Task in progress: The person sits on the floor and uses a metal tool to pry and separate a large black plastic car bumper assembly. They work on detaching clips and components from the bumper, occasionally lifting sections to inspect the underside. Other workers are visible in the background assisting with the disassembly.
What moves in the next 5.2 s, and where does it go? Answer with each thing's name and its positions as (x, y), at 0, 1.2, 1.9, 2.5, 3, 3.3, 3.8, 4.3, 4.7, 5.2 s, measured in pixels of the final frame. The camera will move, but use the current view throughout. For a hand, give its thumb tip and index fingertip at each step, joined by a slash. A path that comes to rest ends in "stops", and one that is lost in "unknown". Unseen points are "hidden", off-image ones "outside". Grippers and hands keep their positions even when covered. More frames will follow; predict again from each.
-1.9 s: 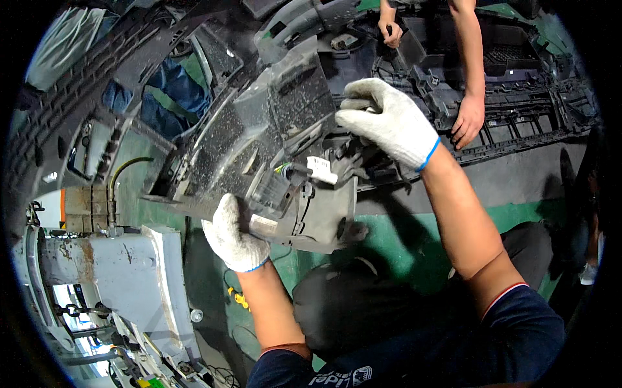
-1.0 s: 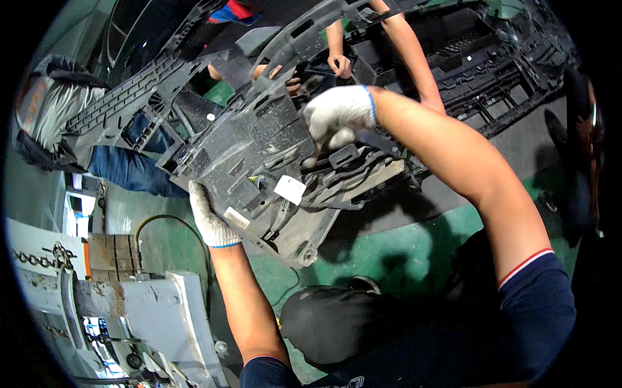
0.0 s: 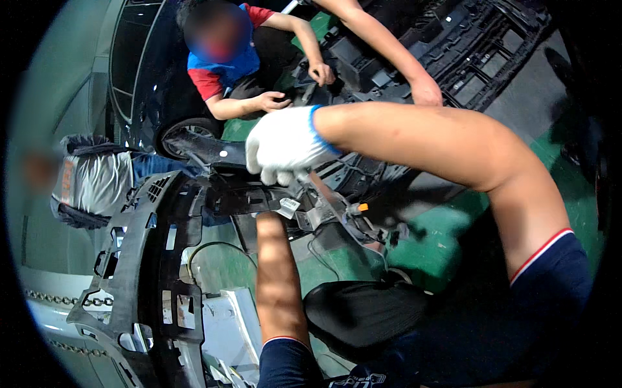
black plastic bumper support frame: (160, 228) (222, 263) (259, 225) (264, 221) (259, 224) (262, 219) (258, 226) stops
flat metal pry tool: (328, 196) (289, 149) (285, 158) (221, 189) (209, 211) (202, 234) (268, 218) (283, 221) (290, 215) (277, 211)
left hand: (234, 170)/(246, 157) (261, 191)/(260, 186) (269, 158)/(263, 152) (273, 155)/(267, 153) (268, 161)/(263, 157) (272, 160)/(268, 155) (265, 162)/(262, 159) (265, 164)/(261, 159) stops
right hand: (269, 179)/(264, 184) (261, 57)/(236, 45) (240, 86)/(207, 81) (158, 128)/(115, 113) (164, 152)/(130, 152) (186, 186)/(147, 200) (317, 233)/(271, 212) (331, 251)/(294, 221) (326, 248)/(304, 209) (315, 237)/(292, 210)

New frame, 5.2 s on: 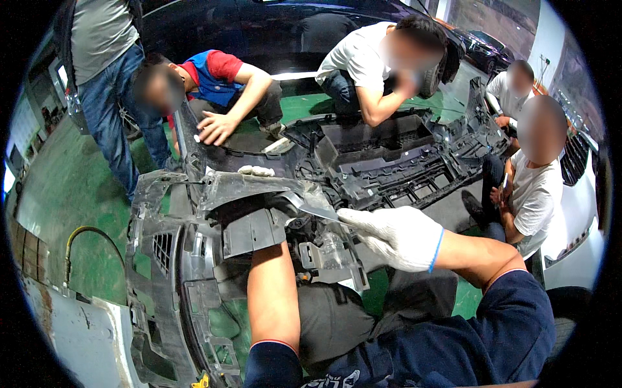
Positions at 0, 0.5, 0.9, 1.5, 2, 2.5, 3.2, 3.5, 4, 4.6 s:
flat metal pry tool: (323, 211) (302, 203) hidden hidden hidden hidden hidden hidden hidden hidden
right hand: (365, 238)/(343, 213) (329, 230)/(312, 203) (326, 221)/(307, 199) (330, 217)/(318, 200) (334, 210)/(327, 203) (333, 215)/(324, 201) (334, 213)/(322, 199) (332, 210)/(320, 198) (326, 203)/(320, 196) (325, 202)/(323, 197)

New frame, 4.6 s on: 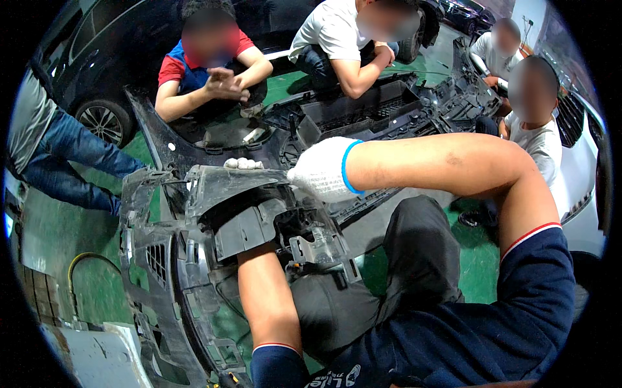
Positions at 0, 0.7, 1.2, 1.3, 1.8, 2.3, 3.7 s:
black plastic bumper support frame: (189, 244) (193, 235) (273, 113) (300, 110) (333, 151) (326, 156) (314, 162)
flat metal pry tool: hidden (300, 183) (331, 158) (348, 161) (390, 231) (356, 195) (326, 210)
left hand: (224, 170)/(234, 165) (225, 172)/(234, 167) (207, 164)/(225, 150) (212, 159)/(228, 149) (244, 163)/(254, 172) (284, 169)/(271, 176) (300, 201)/(279, 194)
right hand: (315, 187)/(312, 182) (330, 195)/(325, 186) (349, 171)/(333, 161) (365, 170)/(350, 162) (419, 234)/(409, 219) (386, 208)/(373, 194) (353, 222)/(338, 208)

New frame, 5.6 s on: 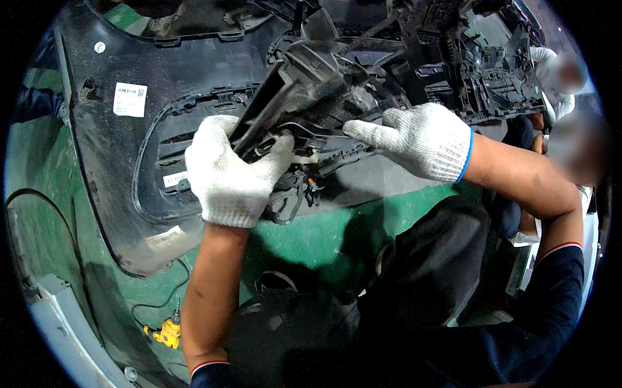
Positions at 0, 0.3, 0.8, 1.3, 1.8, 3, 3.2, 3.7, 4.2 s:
black plastic bumper support frame: (330, 78) (312, 82) (286, 80) (259, 94) (257, 96) (270, 90) (273, 90) (278, 85) (291, 79)
flat metal pry tool: (326, 134) (314, 138) (314, 141) (302, 148) (305, 145) (299, 152) (306, 162) (350, 196) (305, 120)
left hand: (286, 140)/(250, 132) (274, 138)/(240, 123) (254, 145)/(209, 106) (242, 151)/(197, 115) (240, 143)/(204, 115) (235, 148)/(205, 111) (238, 148)/(205, 107) (243, 139)/(206, 106) (249, 138)/(213, 106)
right hand: (393, 144)/(351, 121) (382, 159)/(342, 129) (360, 173)/(346, 154) (341, 192)/(329, 161) (357, 174)/(331, 146) (334, 170)/(316, 152) (341, 178)/(321, 163) (351, 210)/(345, 216) (322, 138)/(319, 134)

